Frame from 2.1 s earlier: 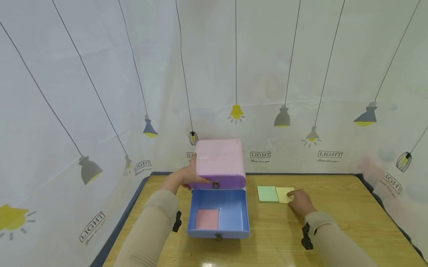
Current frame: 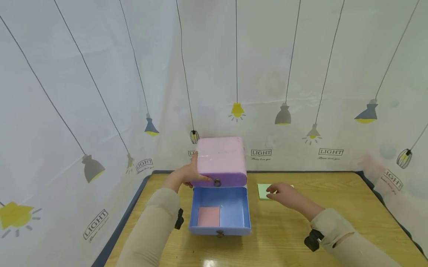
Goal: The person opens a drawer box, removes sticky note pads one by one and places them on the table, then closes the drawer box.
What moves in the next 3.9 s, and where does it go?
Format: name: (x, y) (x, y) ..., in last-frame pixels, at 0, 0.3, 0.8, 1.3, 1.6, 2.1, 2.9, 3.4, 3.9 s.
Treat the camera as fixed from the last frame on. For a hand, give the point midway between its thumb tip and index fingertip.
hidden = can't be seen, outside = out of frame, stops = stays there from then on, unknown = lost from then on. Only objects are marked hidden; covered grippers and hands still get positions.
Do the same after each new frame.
right hand: (264, 191) (255, 191) (239, 191) (228, 195) (222, 199) (216, 201) (213, 203) (211, 201) (213, 207)

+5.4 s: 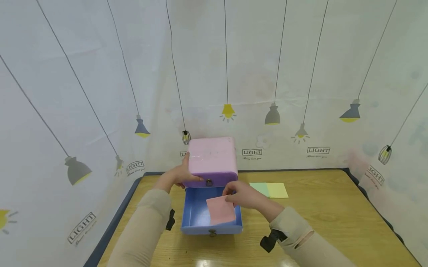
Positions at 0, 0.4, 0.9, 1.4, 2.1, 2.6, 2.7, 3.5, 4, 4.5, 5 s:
pink sticky note pad: (221, 210) (235, 204) (250, 199) (269, 202) (286, 203) (295, 204) (296, 204) (299, 206) (300, 205) (300, 202) (296, 195)
right hand: (224, 195) (238, 189) (252, 185) (268, 187) (285, 193) (296, 198) (297, 198) (300, 201) (301, 201) (298, 200) (295, 197)

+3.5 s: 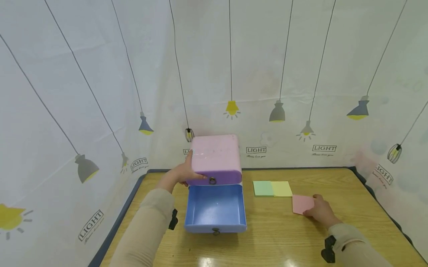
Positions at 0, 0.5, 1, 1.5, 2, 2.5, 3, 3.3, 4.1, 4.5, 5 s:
pink sticky note pad: (304, 205) (304, 204) (305, 201) (301, 194) (301, 191) (299, 191) (299, 189) (300, 188) (296, 182) (293, 179) (291, 179)
right hand: (305, 200) (306, 200) (303, 199) (300, 196) (301, 193) (298, 194) (301, 192) (300, 192) (296, 185) (294, 182) (293, 181)

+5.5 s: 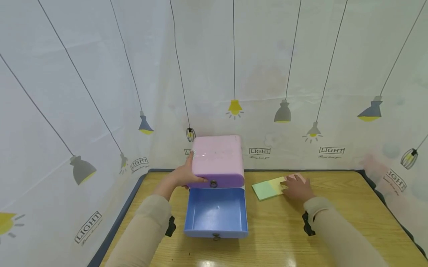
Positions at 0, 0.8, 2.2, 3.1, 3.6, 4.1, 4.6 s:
yellow sticky note pad: (279, 185) (279, 186) (282, 192) stops
pink sticky note pad: (296, 179) (298, 184) (304, 195) stops
right hand: (278, 184) (268, 191) (267, 194) (261, 202) (251, 211) (246, 223) (244, 222)

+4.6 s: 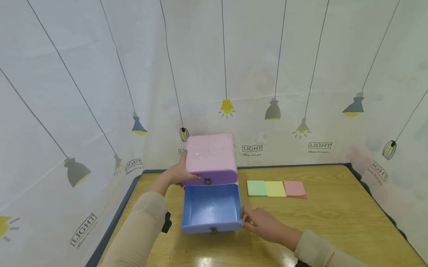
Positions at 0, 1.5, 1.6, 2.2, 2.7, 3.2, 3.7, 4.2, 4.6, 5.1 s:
light blue plastic drawer: (212, 209) (211, 190) stops
right hand: (238, 217) (237, 183) (237, 183) (234, 188) (216, 205) (214, 206) (215, 212) (216, 220) (219, 218) (232, 213)

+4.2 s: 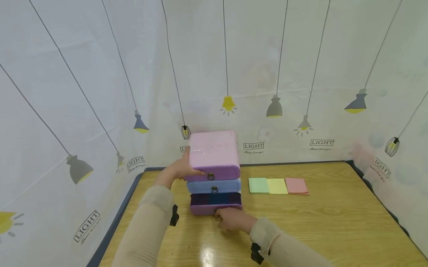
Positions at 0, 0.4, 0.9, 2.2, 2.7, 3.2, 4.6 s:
purple plastic drawer: (216, 204) (216, 204) (216, 204) (215, 207) (214, 213) stops
blue sticky note pad: (217, 200) (217, 200) (217, 200) (218, 204) (217, 214) (217, 217) (216, 218)
right hand: (218, 217) (221, 215) (234, 210) (234, 211) (232, 223) (230, 225) (219, 208)

